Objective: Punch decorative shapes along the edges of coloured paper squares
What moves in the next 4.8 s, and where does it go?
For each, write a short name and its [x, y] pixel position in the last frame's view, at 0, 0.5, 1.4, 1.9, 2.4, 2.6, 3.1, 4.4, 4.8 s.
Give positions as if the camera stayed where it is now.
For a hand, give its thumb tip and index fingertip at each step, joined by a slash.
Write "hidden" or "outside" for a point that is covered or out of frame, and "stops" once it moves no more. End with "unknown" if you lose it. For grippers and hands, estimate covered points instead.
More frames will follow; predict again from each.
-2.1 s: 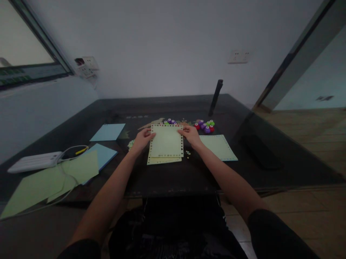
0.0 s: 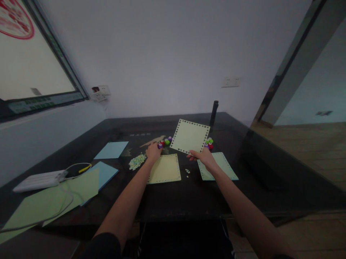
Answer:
light green paper square with punched edges: [190, 137] [190, 137] [195, 134] [199, 131] [198, 131] [197, 132] [197, 133] [196, 134] [194, 134]
small green craft punch: [167, 142] [167, 142] [167, 142] hidden hidden hidden [166, 147] [177, 153] [176, 155]
left hand: [163, 149]/[161, 146] [162, 149]/[159, 147] [166, 144]/[162, 141] [172, 140]/[171, 136] unknown
right hand: [189, 151]/[189, 152] [190, 151]/[190, 151] [194, 148]/[193, 148] [198, 146]/[197, 146] [198, 146]/[196, 146] [197, 147]/[196, 147] [197, 147]/[195, 147] [194, 148]/[194, 147] [193, 148]/[193, 148]

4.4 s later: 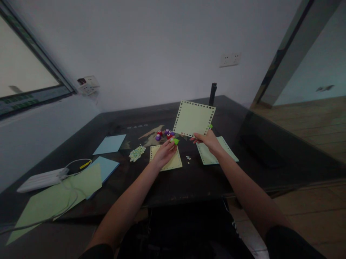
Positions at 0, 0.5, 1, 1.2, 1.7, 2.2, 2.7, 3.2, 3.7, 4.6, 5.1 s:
light green paper square with punched edges: [194, 119] [192, 121] [192, 120] [190, 121] [189, 121] [186, 123] stops
right hand: [193, 134]/[193, 133] [192, 135]/[192, 134] [190, 135]/[191, 135] [190, 135]/[191, 136] [189, 136]/[190, 137] [188, 138]/[190, 138] stops

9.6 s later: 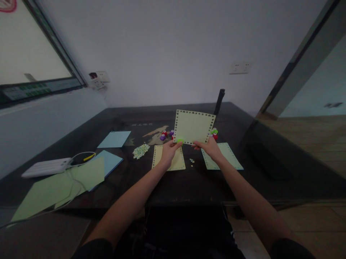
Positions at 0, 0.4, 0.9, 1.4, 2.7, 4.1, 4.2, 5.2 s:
light green paper square with punched edges: [194, 127] [195, 127] [197, 125] [200, 123] [199, 124] [241, 115] [244, 117] [222, 132]
small green craft punch: [180, 141] [180, 141] [183, 142] [185, 144] [192, 154] [197, 136] [199, 136] hidden
left hand: [183, 143]/[183, 141] [183, 143]/[183, 140] [185, 144]/[184, 142] [189, 147]/[187, 144] [194, 159]/[195, 152] [200, 139]/[200, 135] [201, 139]/[201, 137] [202, 137]/[202, 139]
right hand: [193, 142]/[194, 143] [194, 142]/[194, 142] [196, 141]/[196, 140] [197, 139]/[197, 138] [197, 139]/[198, 138] [233, 132]/[234, 132] [237, 134]/[238, 134] [225, 147]/[226, 149]

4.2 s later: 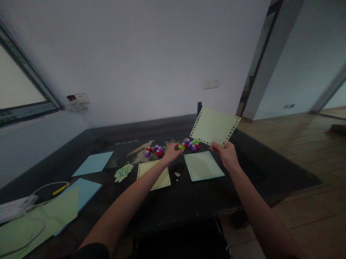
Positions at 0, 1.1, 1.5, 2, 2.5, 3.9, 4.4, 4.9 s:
light green paper square with punched edges: [214, 127] [199, 142] [198, 148] [201, 155] [203, 164] [207, 164] stops
left hand: [184, 150]/[183, 149] [183, 149]/[184, 151] [186, 160]/[184, 159] [190, 166]/[189, 159] [193, 174]/[194, 173] [148, 168]/[147, 160] [152, 174]/[148, 163] [148, 169]/[146, 161]
right hand: [211, 143]/[213, 142] [204, 156]/[206, 157] [208, 152]/[207, 151] [212, 154]/[212, 148] [215, 163]/[209, 152] [162, 160]/[162, 157] [161, 168]/[161, 160] [163, 164]/[162, 157]

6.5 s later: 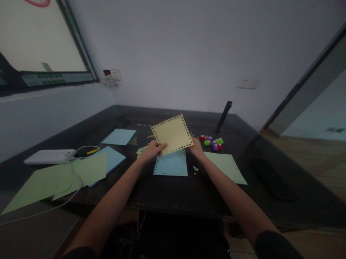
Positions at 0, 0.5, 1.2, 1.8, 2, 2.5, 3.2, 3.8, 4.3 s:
yellow paper square with punched edges: [172, 135] [173, 135] [180, 136] [190, 133] [191, 134] [190, 133] [191, 136] stops
left hand: [167, 145]/[163, 152] [166, 144]/[163, 150] [176, 150]/[174, 152] [192, 151]/[191, 155] [193, 152]/[192, 156] [192, 152]/[191, 157] [193, 156]/[194, 156] stops
right hand: [185, 141]/[183, 142] [178, 143]/[177, 138] [187, 146]/[186, 142] [200, 154]/[198, 149] [199, 155]/[197, 151] [199, 155]/[198, 152] [199, 155]/[197, 151] [197, 158]/[196, 154] [197, 157]/[197, 154]

